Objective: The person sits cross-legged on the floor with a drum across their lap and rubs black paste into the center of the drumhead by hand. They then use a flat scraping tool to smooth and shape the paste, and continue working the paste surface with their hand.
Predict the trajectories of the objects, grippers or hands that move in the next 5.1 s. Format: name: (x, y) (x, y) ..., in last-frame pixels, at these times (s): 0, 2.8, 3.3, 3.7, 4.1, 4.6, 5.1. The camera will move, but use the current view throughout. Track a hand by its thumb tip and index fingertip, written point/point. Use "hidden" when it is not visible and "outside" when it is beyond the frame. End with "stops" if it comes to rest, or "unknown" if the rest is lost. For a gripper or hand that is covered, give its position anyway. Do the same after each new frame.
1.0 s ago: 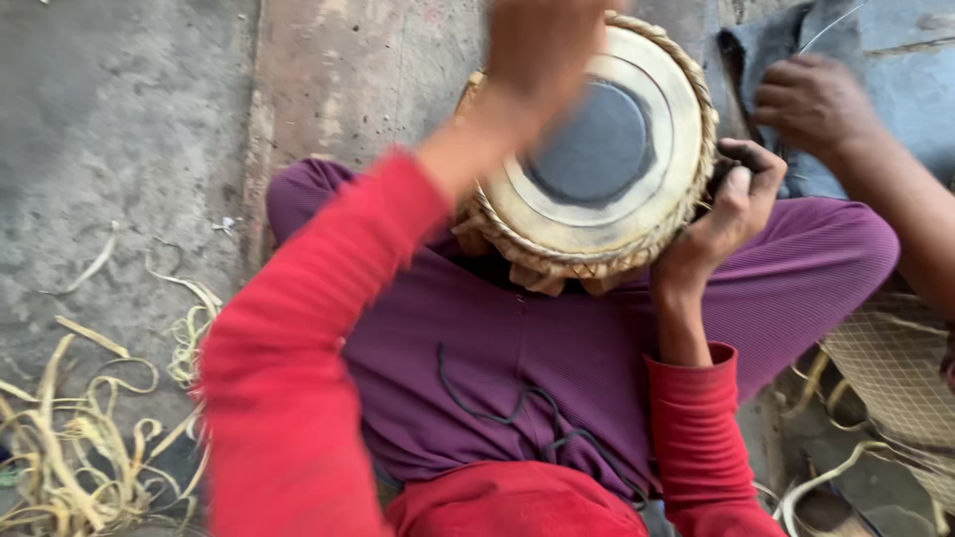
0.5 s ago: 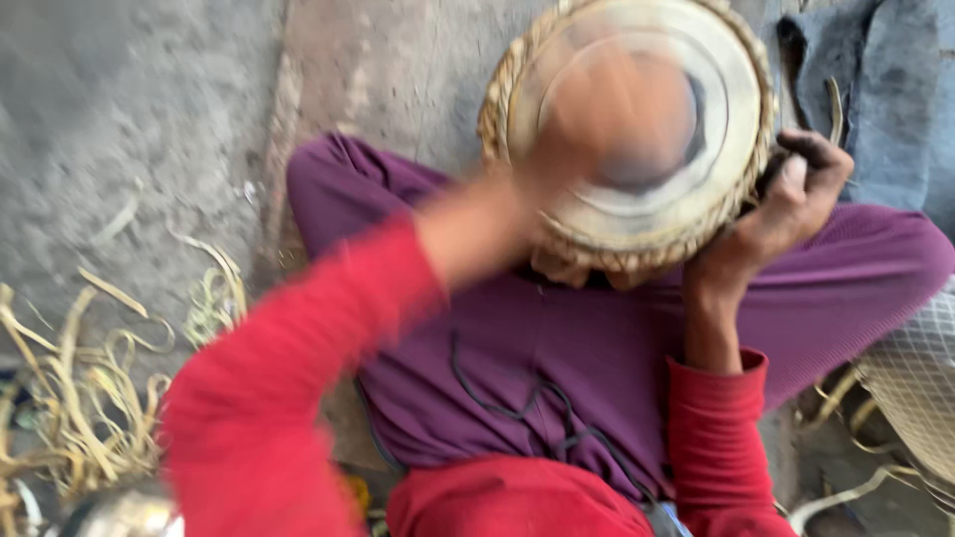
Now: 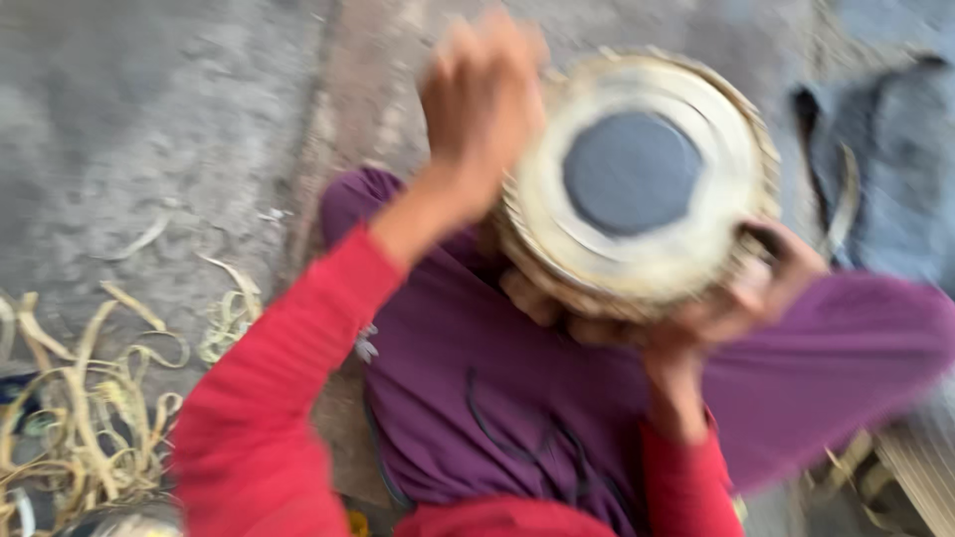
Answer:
tabla drum with black center: (633, 182) (538, 156) (565, 143) (546, 155) (526, 138) (579, 155) (627, 172)
right hand: (760, 254)/(765, 219) (652, 163)/(652, 111) (682, 166)/(698, 114) (647, 160)/(670, 105) (627, 149)/(650, 114) (700, 167)/(728, 141) (749, 216)/(788, 194)

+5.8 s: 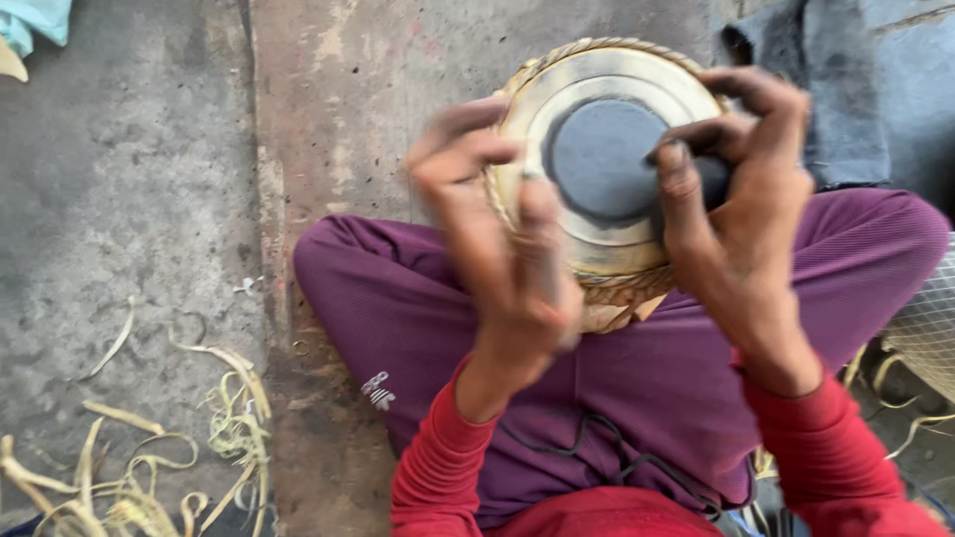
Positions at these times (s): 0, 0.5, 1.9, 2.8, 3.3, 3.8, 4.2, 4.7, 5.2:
tabla drum with black center: (609, 170) (609, 174) (641, 187) (633, 189) (633, 188) (624, 195) (625, 192) (620, 200) (624, 192)
left hand: (549, 204)/(524, 178) (651, 198)/(608, 110) (555, 61)/(574, 43) (535, 65)/(553, 56) (534, 68)/(554, 61) (527, 72)/(546, 67) (521, 77)/(541, 71) (522, 71)/(539, 63) (518, 74)/(537, 76)
right hand: (690, 147)/(737, 101) (791, 23)/(760, 34) unknown

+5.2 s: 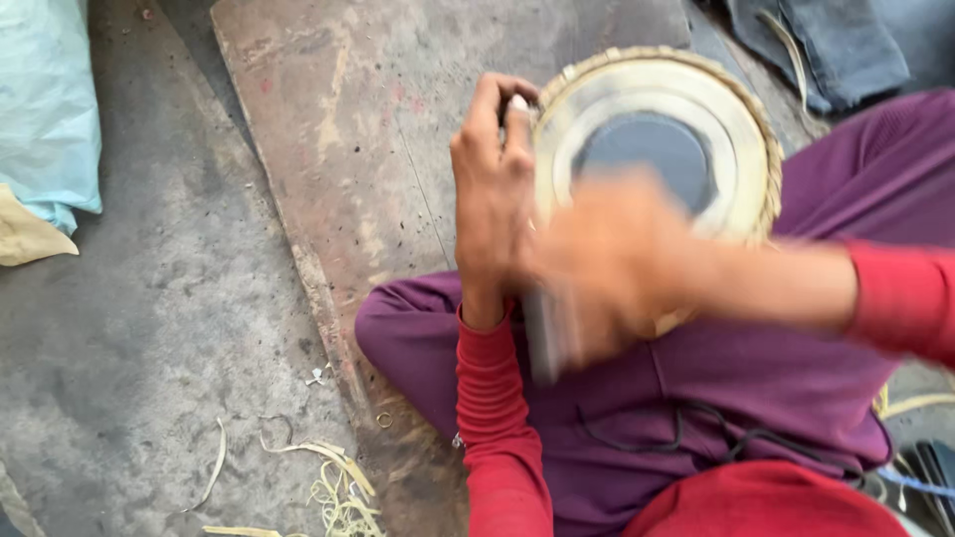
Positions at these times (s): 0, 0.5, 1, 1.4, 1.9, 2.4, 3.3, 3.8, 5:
tabla drum with black center: (648, 179) (657, 182) (642, 185) (640, 187) (617, 198) (603, 208) (603, 207) (613, 208) (642, 189)
left hand: (511, 104)/(528, 99) (520, 94)/(530, 84) (513, 95)/(514, 80) (512, 106)/(511, 84) (496, 120)/(500, 111) (494, 120)/(497, 121) (492, 127)/(495, 125) (499, 126)/(499, 124) (510, 114)/(509, 109)
right hand: (561, 229)/(548, 204) (590, 211)/(579, 188) unknown

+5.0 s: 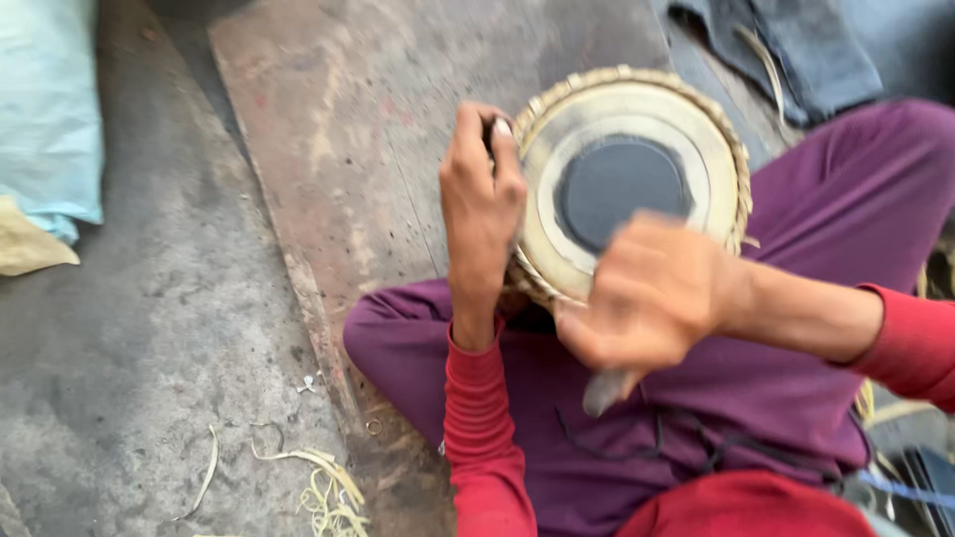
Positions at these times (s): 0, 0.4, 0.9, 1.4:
tabla drum with black center: (624, 197) (611, 194) (612, 194) (593, 205)
black smoothing stone: hidden (576, 198) (716, 100) hidden
left hand: (494, 125)/(494, 121) (611, 223)/(525, 189) (532, 130)/(524, 117) (628, 81)/(629, 84)
right hand: (591, 244)/(583, 216) (607, 83)/(565, 77) outside (689, 33)/(621, 36)

